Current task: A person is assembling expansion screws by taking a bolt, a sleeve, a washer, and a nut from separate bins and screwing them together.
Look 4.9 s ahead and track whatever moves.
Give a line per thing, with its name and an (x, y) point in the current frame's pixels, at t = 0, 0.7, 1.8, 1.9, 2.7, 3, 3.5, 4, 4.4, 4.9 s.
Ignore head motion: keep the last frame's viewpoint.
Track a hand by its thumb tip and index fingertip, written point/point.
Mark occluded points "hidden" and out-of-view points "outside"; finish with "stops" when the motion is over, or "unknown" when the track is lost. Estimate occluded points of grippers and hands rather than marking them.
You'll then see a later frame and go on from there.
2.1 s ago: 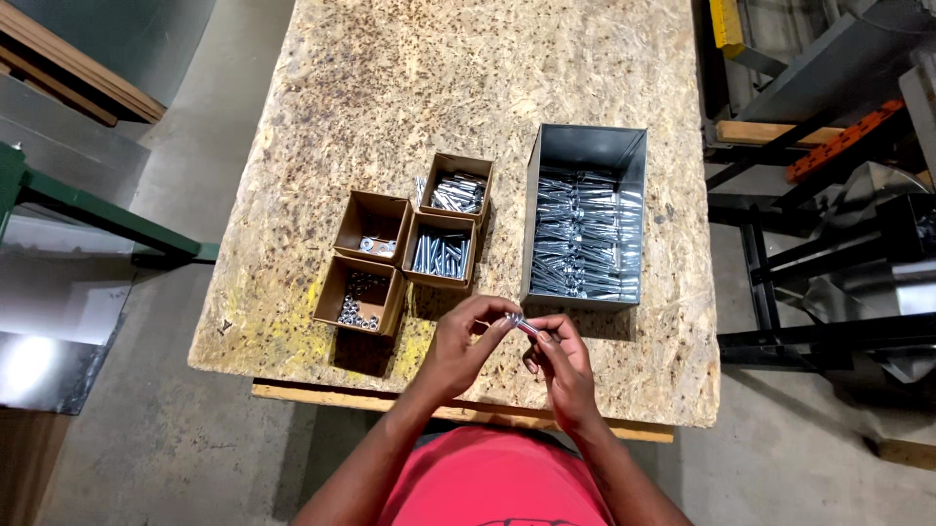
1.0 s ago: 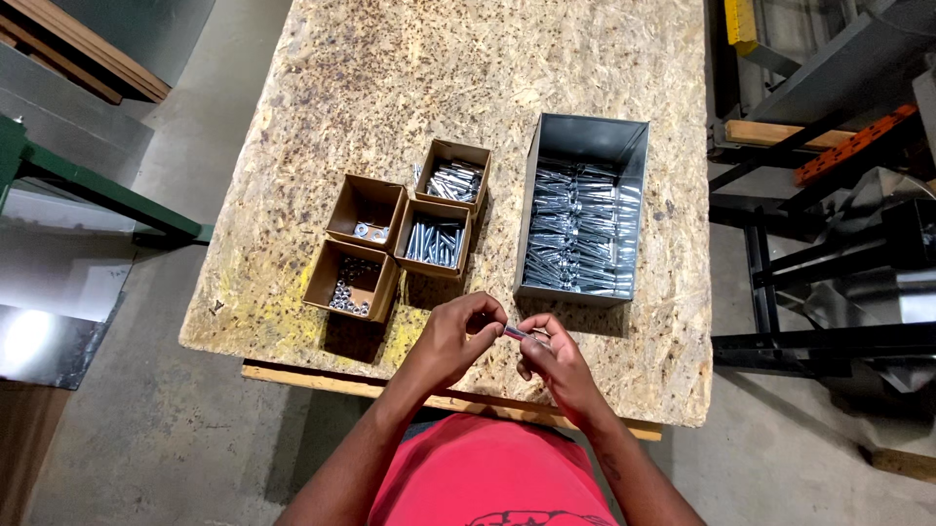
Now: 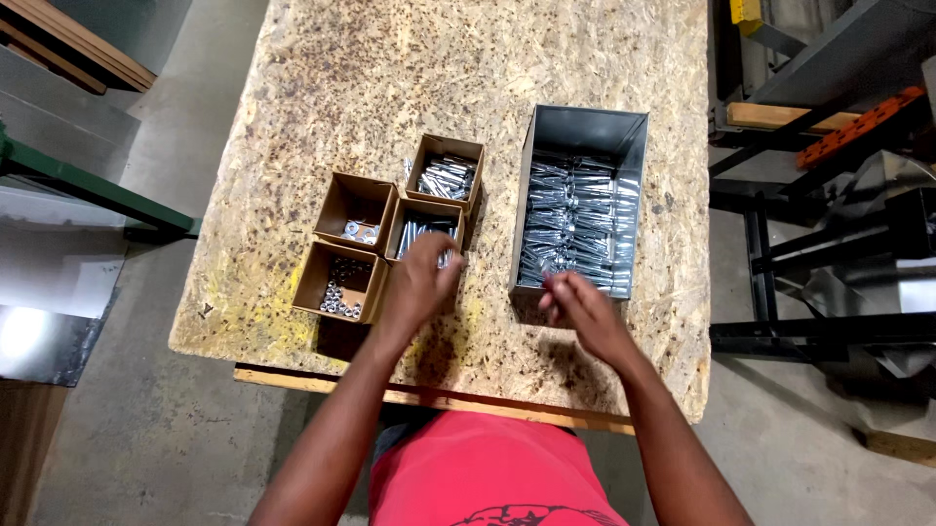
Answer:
silver threaded bolt: hidden hidden (524, 281) (523, 288) (521, 329) (536, 327) (498, 274) (430, 292) (435, 331) (420, 353)
silver metal sleeve: hidden hidden hidden hidden hidden (463, 171) (428, 255) (419, 289) (431, 331) (418, 352)
left hand: (463, 259)/(459, 252) (435, 229)/(435, 224) (484, 241)/(489, 233) (460, 197)/(465, 189) (470, 173)/(478, 170) (471, 184)/(485, 160) (420, 259)/(426, 242) (415, 297)/(418, 279) (399, 236)/(404, 222) (406, 223)/(412, 225)
right hand: (560, 286)/(544, 290) (554, 271)/(539, 268) (525, 273)/(510, 264) (526, 278)/(512, 269) (523, 322)/(519, 308) (535, 320)/(555, 290) (501, 270)/(526, 261) (450, 291)/(452, 282) (456, 324)/(445, 325) (442, 344)/(430, 344)

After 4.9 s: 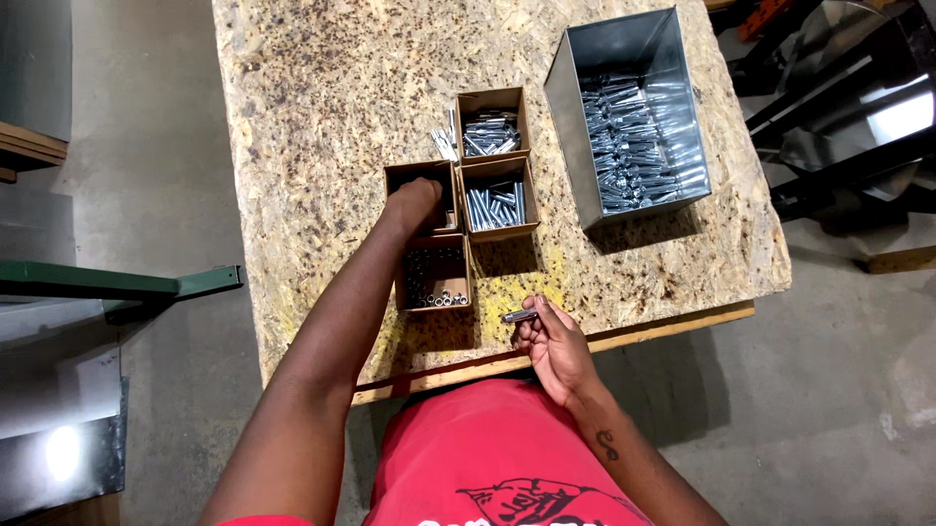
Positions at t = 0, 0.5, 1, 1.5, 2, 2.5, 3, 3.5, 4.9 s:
silver threaded bolt: (521, 316) (522, 305) (505, 305) (501, 314) (507, 310) (542, 296) (587, 271) (619, 263) (626, 264)
silver metal sleeve: (518, 316) (519, 305) (503, 305) (501, 317) (507, 312) (542, 299) (587, 271) (619, 263) (626, 264)
flat silver washer: hidden hidden (491, 303) (501, 308) (506, 304) (540, 289) (576, 272) (602, 267) hidden
small hex nut: hidden hidden hidden hidden hidden hidden (587, 271) (610, 267) hidden
left hand: (426, 203)/(431, 204) (451, 216)/(453, 210) (487, 300)/(487, 294) (449, 278)/(448, 265) (444, 261)/(449, 271) (461, 277)/(463, 270) (586, 282)/(583, 273) (608, 273)/(604, 264) (635, 273)/(648, 263)
right hand: (540, 299)/(525, 304) (541, 290)/(526, 293) (520, 288)/(505, 292) (515, 296)/(500, 298) (525, 293)/(511, 294) (561, 283)/(546, 282) (611, 255)/(593, 258) (641, 245)/(615, 248) (622, 253)/(605, 254)

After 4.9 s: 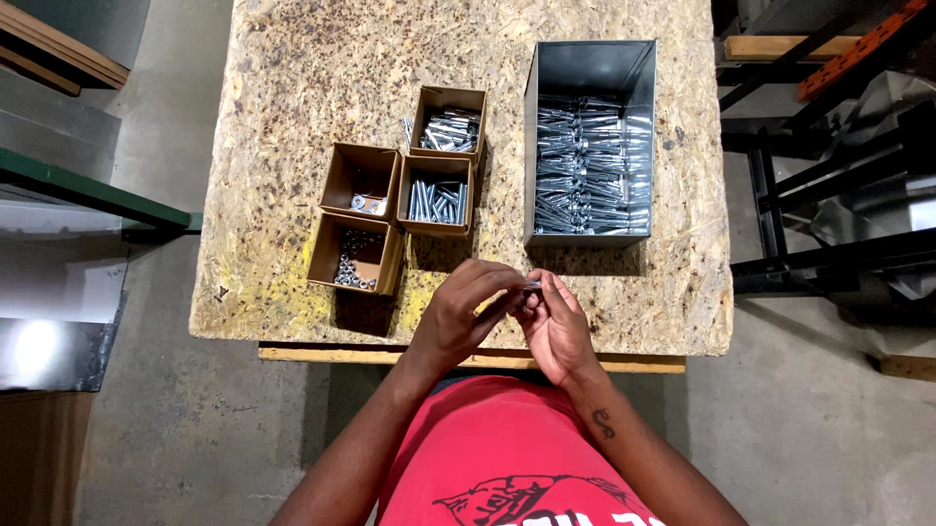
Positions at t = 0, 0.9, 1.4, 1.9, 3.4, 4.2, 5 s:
silver threaded bolt: (532, 285) (542, 275) (544, 275) (543, 300) (580, 212) hidden hidden
silver threaded bolt: hidden hidden hidden hidden (447, 176) (518, 235) (514, 210)
left hand: (518, 293)/(528, 285) (526, 278)/(520, 274) (527, 272)/(524, 270) (523, 295)/(526, 296) (452, 183)/(452, 176) (457, 136)/(476, 124) (425, 132)/(441, 124)
right hand: (546, 276)/(531, 274) (565, 267)/(547, 266) (568, 264)/(548, 266) (546, 296)/(533, 314) (582, 225)/(577, 221) (528, 245)/(509, 247) (518, 223)/(510, 206)

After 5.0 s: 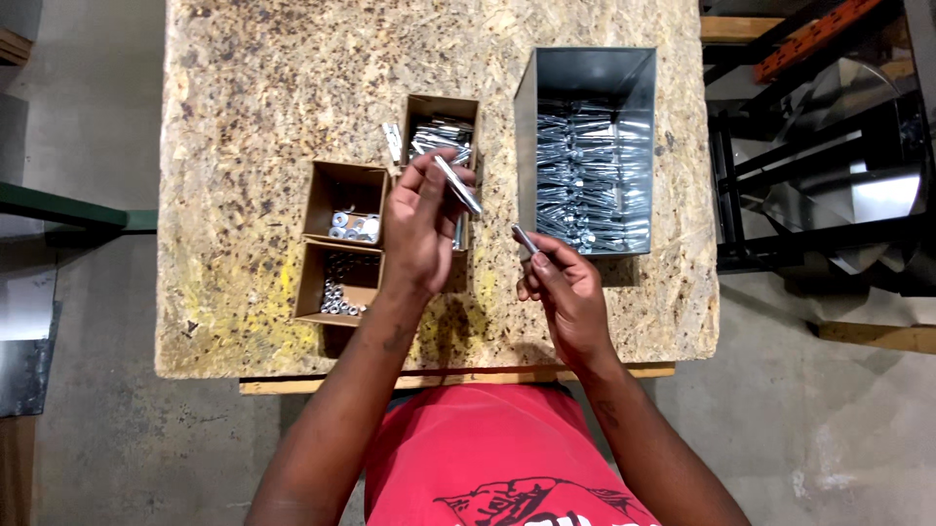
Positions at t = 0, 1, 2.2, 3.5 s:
silver threaded bolt: (528, 243) (451, 280) (448, 315) (422, 313)
silver metal sleeve: (458, 184) (450, 277) (445, 313) (423, 315)
left hand: (435, 166)/(448, 152) (445, 284)/(452, 264) (382, 212)/(385, 213) (382, 281)/(390, 275)
right hand: (535, 259)/(522, 236) (471, 289)/(461, 278) (463, 324)/(456, 312) (437, 313)/(428, 306)

